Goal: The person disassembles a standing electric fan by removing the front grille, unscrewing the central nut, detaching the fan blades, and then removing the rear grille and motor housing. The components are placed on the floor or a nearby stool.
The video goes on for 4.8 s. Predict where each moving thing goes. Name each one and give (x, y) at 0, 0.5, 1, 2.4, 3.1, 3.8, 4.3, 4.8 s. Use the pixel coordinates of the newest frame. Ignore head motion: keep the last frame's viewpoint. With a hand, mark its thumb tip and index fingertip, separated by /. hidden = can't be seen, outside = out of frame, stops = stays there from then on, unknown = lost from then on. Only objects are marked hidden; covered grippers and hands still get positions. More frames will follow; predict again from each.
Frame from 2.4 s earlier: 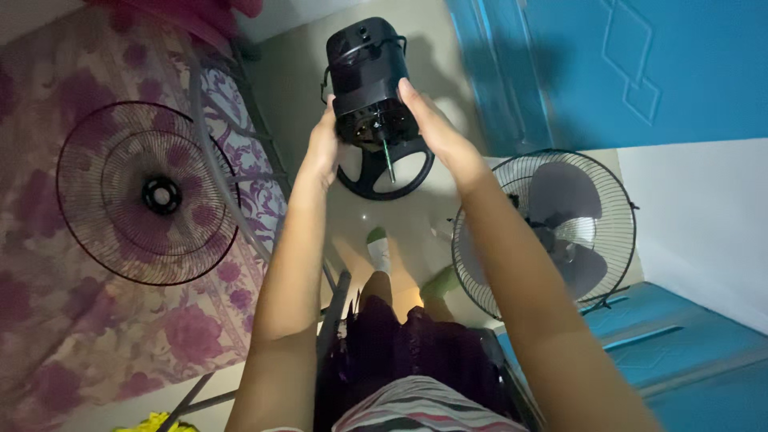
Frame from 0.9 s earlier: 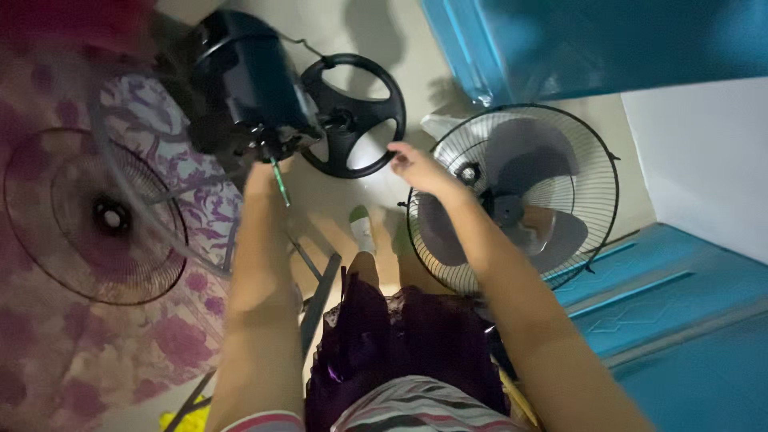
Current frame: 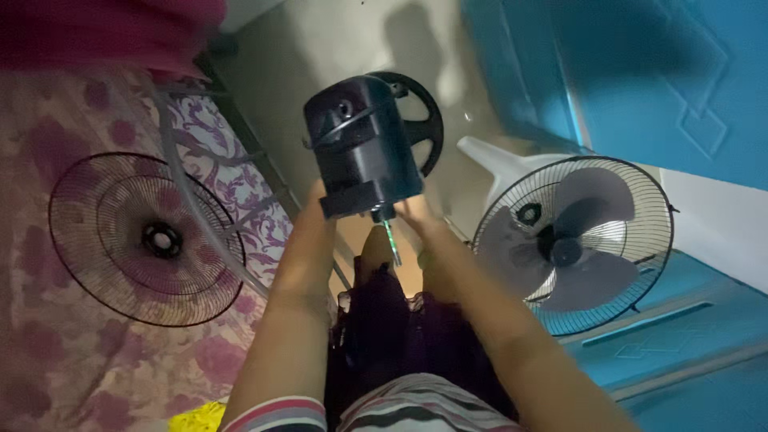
black fan motor housing: (362, 146) (370, 146) (386, 148) (382, 184) (372, 169) (371, 171) (347, 181) (360, 115)
left hand: (362, 146)/(361, 136) (364, 148)/(365, 137) (368, 154)/(367, 149) (369, 176)/(368, 163) (354, 179)/(353, 160) (356, 163)/(351, 143) (365, 171)/(360, 150) (380, 179)/(367, 153)
right hand: (382, 188)/(390, 166) (390, 186)/(392, 165) (383, 186)/(384, 164) (376, 184)/(375, 161) (369, 181)/(369, 159) (368, 171)/(368, 148) (353, 174)/(350, 149) (397, 172)/(397, 140)

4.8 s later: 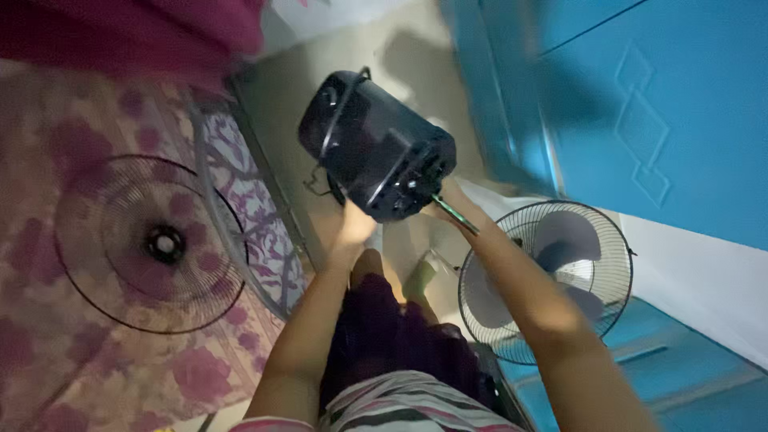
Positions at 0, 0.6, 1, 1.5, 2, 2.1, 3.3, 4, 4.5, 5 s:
black fan motor housing: (377, 144) (465, 116) (532, 202) (532, 246) (470, 279) (467, 279) (462, 273) (416, 262) (242, 334) (169, 376)
left hand: (387, 202)/(377, 179) (487, 229)/(469, 182) (537, 305)/(529, 249) (551, 337)/(538, 286) (513, 382)/(483, 320) (513, 384)/(484, 326) outside/(531, 380) (487, 374)/(450, 323) (351, 386)/(299, 349) (260, 360)/(234, 349)
right hand: (406, 195)/(408, 168) (455, 250)/(459, 215) (514, 321)/(530, 301) (526, 366)/(549, 334) (507, 395)/(487, 340) (514, 371)/(491, 328) (492, 249)/(516, 186) (448, 274)/(432, 267) (342, 324)/(322, 283) (382, 308)/(370, 286)

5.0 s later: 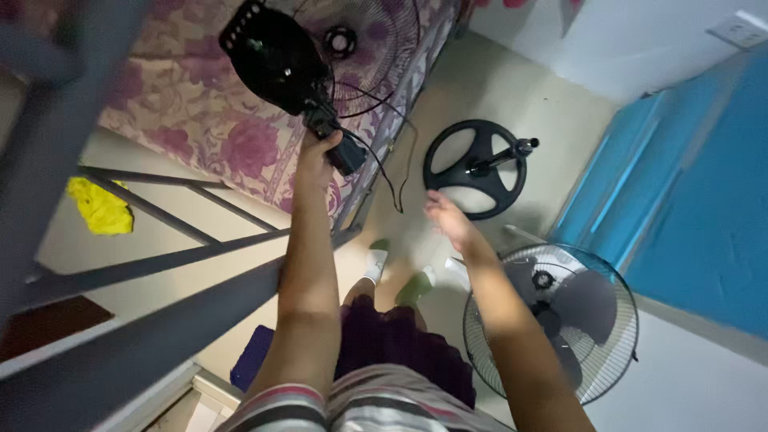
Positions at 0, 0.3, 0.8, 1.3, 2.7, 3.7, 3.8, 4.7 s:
black fan motor housing: (282, 66) (284, 108) (288, 128) (286, 137) (338, 127) stops
black fan stand with round base: (480, 167) (480, 167) (480, 167) (480, 167) (480, 167) (539, 139) (530, 143) (687, 30)
left hand: (338, 136)/(325, 111) (330, 153)/(325, 145) (328, 161)/(322, 152) (331, 162)/(290, 162) (537, 147)/(531, 122) (641, 93)/(624, 95) (601, 157)/(585, 161) (501, 223)/(501, 242)
right hand: (430, 211)/(429, 194) (428, 229)/(426, 215) (432, 238)/(428, 226) (427, 238)/(422, 228) (495, 241)/(486, 237) (576, 164)/(525, 157) (565, 150)/(533, 147) (614, 210)/(638, 181)

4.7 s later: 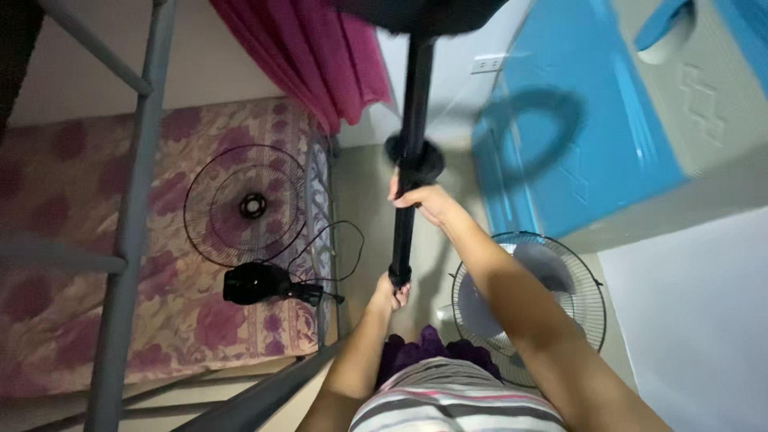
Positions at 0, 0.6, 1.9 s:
black fan stand with round base: (416, 108) (450, 134) (430, 117)
left hand: (400, 265)/(408, 276) (372, 265)/(384, 272) (469, 111)/(459, 120)
right hand: (396, 202)/(394, 182) (408, 230)/(409, 218) (448, 245)/(455, 215)

